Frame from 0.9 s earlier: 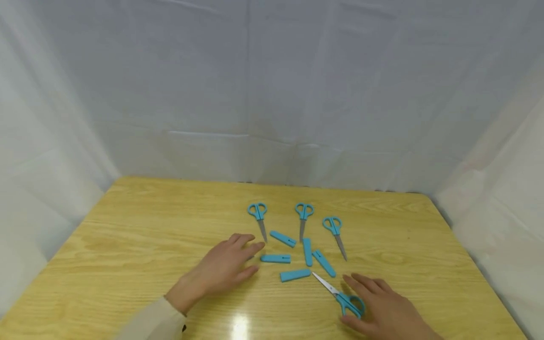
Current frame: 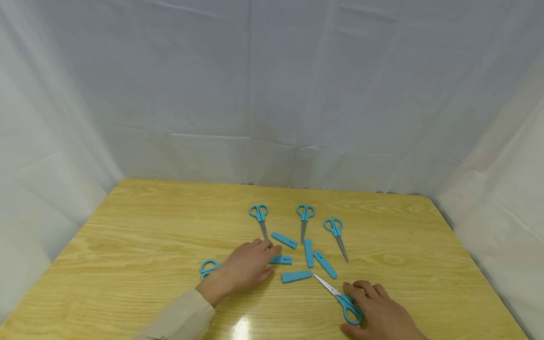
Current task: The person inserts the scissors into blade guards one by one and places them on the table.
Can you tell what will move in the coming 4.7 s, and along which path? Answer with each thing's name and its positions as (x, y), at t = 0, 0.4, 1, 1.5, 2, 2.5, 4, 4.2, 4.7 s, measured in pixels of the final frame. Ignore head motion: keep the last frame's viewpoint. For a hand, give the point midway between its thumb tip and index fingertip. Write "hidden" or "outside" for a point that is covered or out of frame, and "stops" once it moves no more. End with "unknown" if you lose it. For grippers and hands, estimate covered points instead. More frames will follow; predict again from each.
blue-handled scissors: (341, 298) (341, 298) (341, 298) (341, 299) (341, 299) (342, 298) (333, 267) (329, 270) (320, 273)
left hand: (271, 257) (268, 259) (266, 258) (267, 257) (266, 257) (266, 253) (264, 259) (263, 260) (265, 267)
right hand: (331, 302) (333, 303) (333, 305) (334, 306) (338, 307) (339, 305) (327, 270) (322, 271) (314, 271)

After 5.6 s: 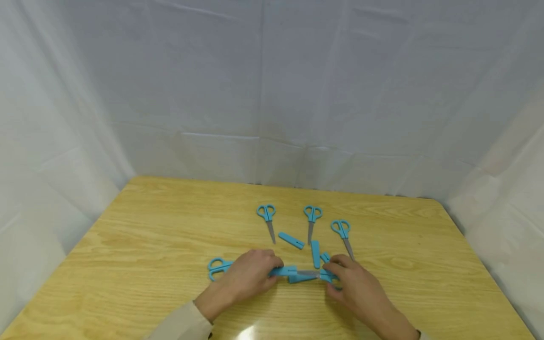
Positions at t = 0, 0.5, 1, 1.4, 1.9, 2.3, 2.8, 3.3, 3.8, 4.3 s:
blue-handled scissors: (324, 275) (317, 274) (314, 276) (314, 274) (313, 276) (310, 276) (305, 279) (309, 279) (314, 272) (323, 265)
blue blade guard: (284, 271) (291, 275) (291, 276) (293, 275) (292, 277) (293, 277) (294, 279) (292, 279) (294, 272) (303, 262)
left hand: (273, 270) (278, 276) (275, 278) (274, 277) (274, 278) (272, 277) (271, 280) (274, 281) (282, 269) (282, 256)
right hand: (317, 272) (310, 270) (308, 273) (308, 271) (307, 272) (304, 274) (299, 277) (299, 278) (302, 270) (318, 262)

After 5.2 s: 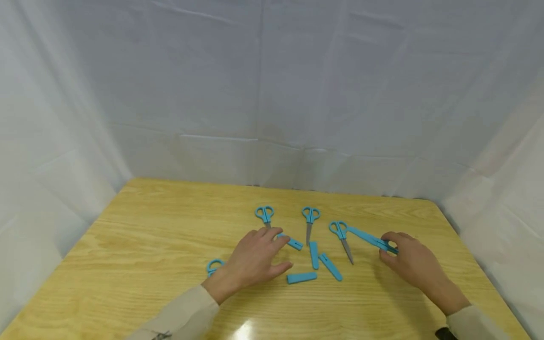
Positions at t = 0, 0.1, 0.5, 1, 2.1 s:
blue-handled scissors: (380, 244) (384, 244) (398, 247) (409, 254) (411, 263)
blue blade guard: (361, 234) (367, 234) (381, 236) (392, 244) (394, 251)
left hand: (283, 249) (284, 249) (295, 251) (312, 257) (320, 268)
right hand: (369, 245) (373, 245) (385, 250) (397, 256) (400, 264)

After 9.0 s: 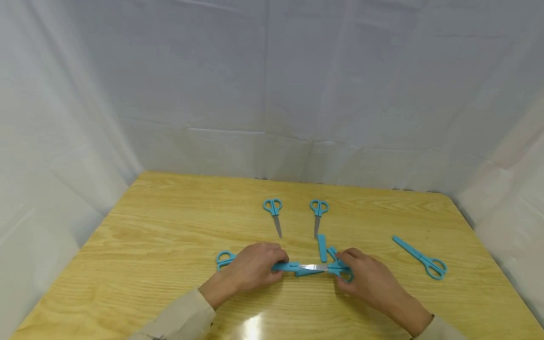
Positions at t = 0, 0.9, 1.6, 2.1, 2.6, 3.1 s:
blue-handled scissors: (333, 268) (318, 271) (314, 271) (313, 272) (314, 274) (319, 271)
blue blade guard: (286, 267) (295, 271) (297, 271) (301, 272) (298, 272) (302, 270)
left hand: (278, 265) (283, 269) (282, 269) (284, 271) (284, 270) (292, 268)
right hand: (327, 264) (313, 265) (310, 265) (308, 268) (305, 271) (311, 272)

